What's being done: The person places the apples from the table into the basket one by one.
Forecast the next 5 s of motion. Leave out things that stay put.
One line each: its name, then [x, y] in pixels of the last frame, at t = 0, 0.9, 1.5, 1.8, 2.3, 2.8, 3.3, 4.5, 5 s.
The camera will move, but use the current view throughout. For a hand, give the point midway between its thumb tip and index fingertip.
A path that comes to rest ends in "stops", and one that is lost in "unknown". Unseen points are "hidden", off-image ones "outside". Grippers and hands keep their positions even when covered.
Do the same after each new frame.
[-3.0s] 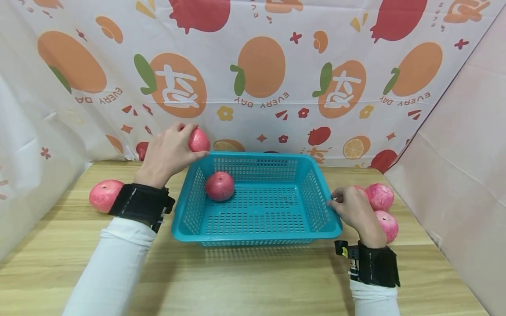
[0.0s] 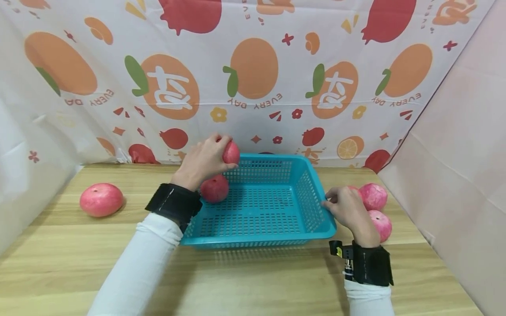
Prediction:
red apple: [229, 154] [237, 159] [242, 162] [243, 162] [244, 164] [244, 167] [246, 170] [246, 178] [247, 183]
left hand: [221, 154] [230, 158] [234, 161] [235, 163] [236, 165] [236, 167] [238, 169] [240, 178] [240, 183]

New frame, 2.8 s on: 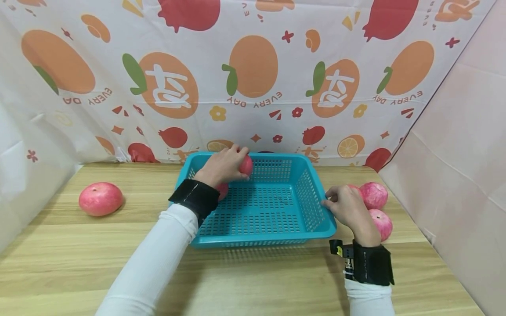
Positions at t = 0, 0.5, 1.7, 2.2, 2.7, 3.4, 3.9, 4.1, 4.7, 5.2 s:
red apple: [244, 166] [245, 170] [246, 178] [247, 182] [246, 187] stops
left hand: [236, 166] [238, 169] [240, 177] [240, 182] [239, 185] [239, 187] [237, 188] [237, 188] [237, 188] [243, 175]

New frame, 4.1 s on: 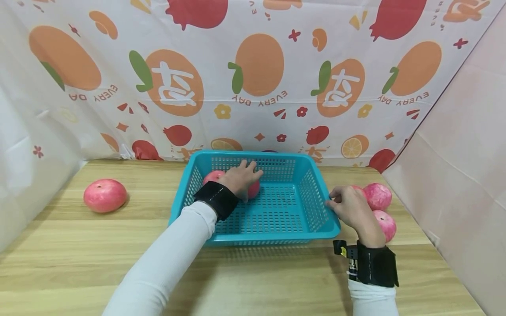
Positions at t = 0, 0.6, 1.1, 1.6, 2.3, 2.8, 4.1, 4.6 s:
left hand: [241, 187] [241, 187] [247, 174] [238, 168] [227, 163] [219, 163] [193, 157] [181, 155]

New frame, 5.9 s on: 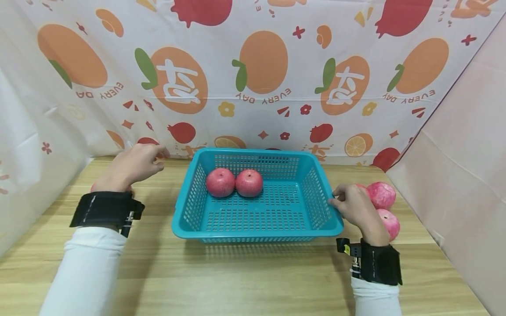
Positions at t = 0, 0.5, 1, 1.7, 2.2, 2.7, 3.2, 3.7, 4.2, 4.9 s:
left hand: [151, 162] [140, 164] [131, 167] [110, 173] [104, 180] [102, 182] [102, 184] [107, 186] stops

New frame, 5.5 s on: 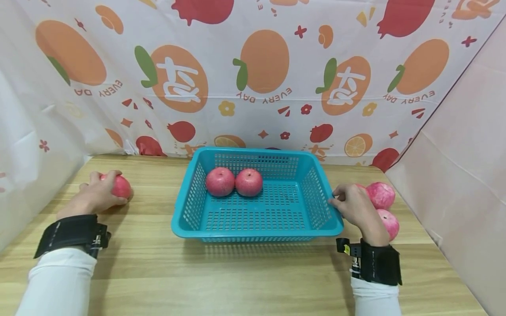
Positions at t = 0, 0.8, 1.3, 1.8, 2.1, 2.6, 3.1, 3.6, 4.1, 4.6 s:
red apple: [115, 190] [116, 189] [120, 185] [122, 183] [125, 179] [128, 171] [135, 166] [142, 162] [150, 157] [158, 153]
left hand: [109, 188] [109, 187] [113, 184] [116, 181] [118, 177] [121, 169] [129, 165] [134, 162] [142, 156] [150, 153]

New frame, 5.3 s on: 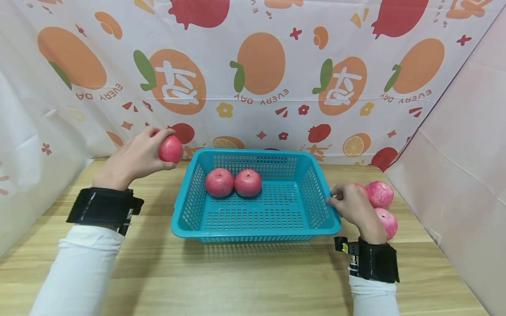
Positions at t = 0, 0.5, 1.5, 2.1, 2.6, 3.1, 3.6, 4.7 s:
red apple: [168, 150] [175, 149] [190, 152] [196, 152] [207, 150] [220, 150] [227, 151] [245, 155]
left hand: [159, 150] [167, 149] [182, 152] [188, 153] [200, 151] [214, 152] [221, 153] [240, 157]

